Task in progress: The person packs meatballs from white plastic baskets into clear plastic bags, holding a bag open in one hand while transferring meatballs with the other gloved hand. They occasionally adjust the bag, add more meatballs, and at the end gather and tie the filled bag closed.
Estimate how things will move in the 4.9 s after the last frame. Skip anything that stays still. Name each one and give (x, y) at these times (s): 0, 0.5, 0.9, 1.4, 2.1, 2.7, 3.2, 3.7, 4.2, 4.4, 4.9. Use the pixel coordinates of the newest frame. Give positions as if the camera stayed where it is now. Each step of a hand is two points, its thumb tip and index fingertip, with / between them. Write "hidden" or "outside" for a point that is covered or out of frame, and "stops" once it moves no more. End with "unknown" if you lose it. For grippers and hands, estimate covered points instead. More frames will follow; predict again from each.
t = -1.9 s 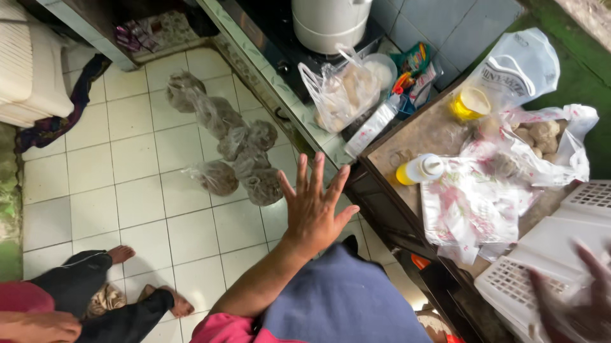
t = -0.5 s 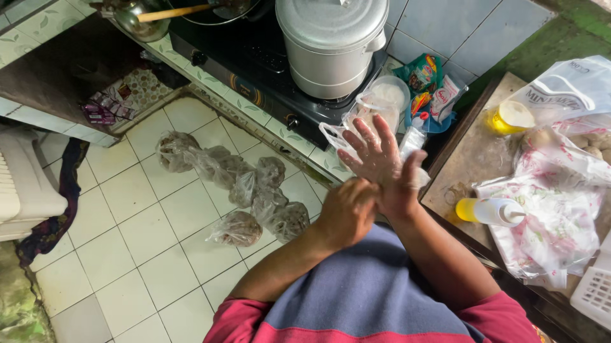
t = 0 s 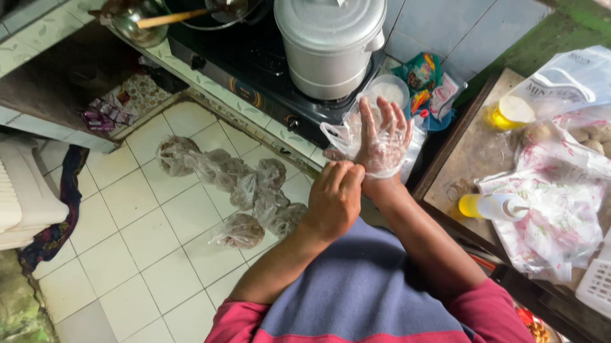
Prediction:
left hand: (363, 177)/(364, 166) (349, 195)/(349, 182) (353, 200)/(347, 185) (348, 184)/(347, 162) (382, 218)/(380, 213) (387, 212)/(390, 207) (410, 235)/(418, 222) (484, 286)/(493, 281) outside outside outside
right hand: (329, 152)/(366, 100) (319, 154)/(347, 115) (379, 116)/(333, 111) (423, 129)/(369, 106) (416, 132)/(387, 117) (382, 152)/(396, 136) (484, 211)/(502, 200) outside outside outside outside

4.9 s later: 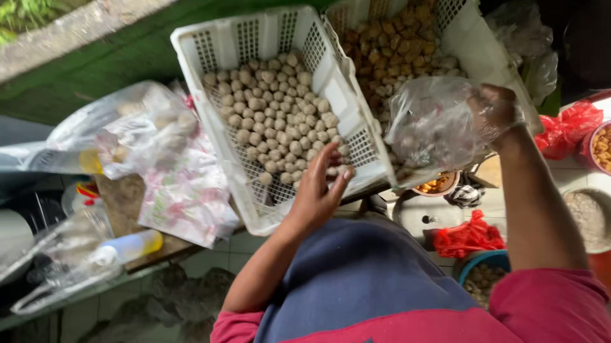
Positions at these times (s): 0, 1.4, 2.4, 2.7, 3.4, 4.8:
clear plastic bag with red print: (434, 122) (289, 175) (325, 160) (326, 159) (325, 160) (320, 159)
left hand: (348, 174)/(337, 144) (271, 151)/(254, 132) (315, 165)/(266, 151) (311, 169)/(273, 152) (307, 157)/(307, 153) (316, 164)/(316, 158)
right hand: (488, 89)/(482, 94) (320, 184)/(303, 167) (379, 136)/(379, 132) (409, 122)/(395, 117) (402, 125)/(394, 124) (403, 136)/(401, 132)

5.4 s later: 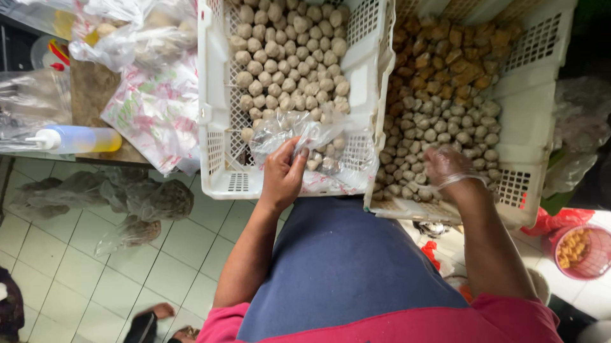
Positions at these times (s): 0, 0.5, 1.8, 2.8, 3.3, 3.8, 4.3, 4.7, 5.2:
right hand: (425, 164)/(424, 163) (446, 182)/(449, 176) (349, 159)/(343, 154) (376, 155)/(374, 137) (410, 139)/(405, 133) (410, 142)/(406, 136) (425, 121)/(426, 116) (419, 138)/(416, 132) (417, 112)/(411, 101)

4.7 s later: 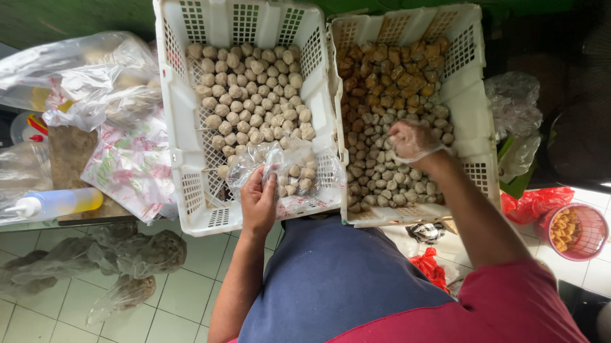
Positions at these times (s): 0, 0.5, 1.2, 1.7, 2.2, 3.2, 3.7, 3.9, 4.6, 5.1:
left hand: (274, 175)/(278, 167) (269, 175)/(271, 167) (277, 171)/(281, 164) (278, 168)/(282, 158) (273, 172)/(278, 162) (265, 176)/(271, 168) (267, 177)/(273, 169) (267, 178)/(273, 169) (263, 180)/(270, 173) (262, 179)/(268, 172)
right hand: (383, 149)/(379, 144) (377, 126)/(370, 118) (391, 135)/(386, 130) (388, 136)/(382, 130) (343, 157)/(336, 144) (320, 177)/(313, 164) (363, 150)/(353, 140) (355, 154)/(353, 150) (410, 141)/(402, 130) (319, 179)/(308, 170)

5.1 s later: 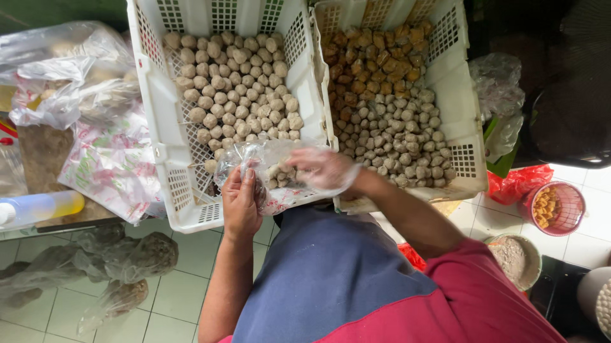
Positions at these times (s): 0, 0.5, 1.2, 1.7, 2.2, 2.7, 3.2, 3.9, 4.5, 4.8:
clear plastic bag with red print: (271, 173) (277, 173) (272, 175) (279, 174) (276, 174) (273, 169) (271, 164) (277, 166) (272, 164) (290, 176)
left hand: (252, 171)/(257, 163) (255, 170)/(261, 161) (251, 172)/(258, 164) (254, 171)/(261, 161) (254, 169)/(260, 159) (255, 161)/(262, 154) (244, 170)/(226, 153) (260, 171)/(263, 163) (252, 164)/(260, 160) (260, 167)/(268, 165)
right hand: (309, 167)/(298, 159) (405, 129)/(389, 123) (307, 166)/(304, 160) (378, 152)/(375, 145) (360, 141)/(357, 131) (332, 152)/(326, 147) (332, 184)/(307, 152) (370, 124)/(359, 114) (291, 178)/(278, 156) (343, 169)/(345, 143)

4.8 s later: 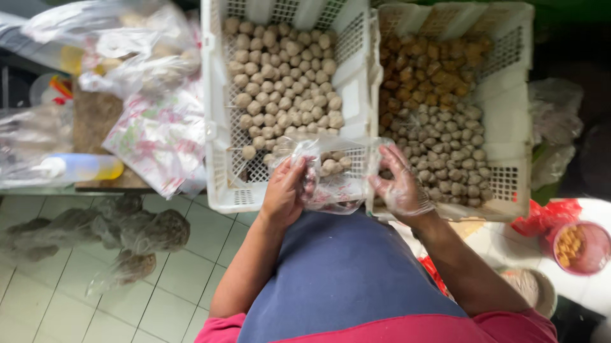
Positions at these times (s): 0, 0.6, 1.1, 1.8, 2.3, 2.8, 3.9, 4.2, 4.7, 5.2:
clear plastic bag with red print: (327, 173) (321, 165) (323, 162) (319, 164) (313, 159) (313, 162) (316, 162) (313, 163) stops
left hand: (300, 161)/(309, 160) (288, 165)/(298, 162) (291, 161)/(304, 155) (297, 160)/(307, 153) (295, 165)/(305, 158) (286, 167)/(295, 163) stops
right hand: (379, 175)/(384, 149) (412, 162)/(397, 152) (334, 179)/(326, 168) (421, 164)/(418, 161) (332, 164)/(327, 153) (397, 155)/(383, 146) (401, 136)/(390, 125) (394, 140)/(392, 134) (332, 165)/(326, 155) (401, 137)/(395, 128)

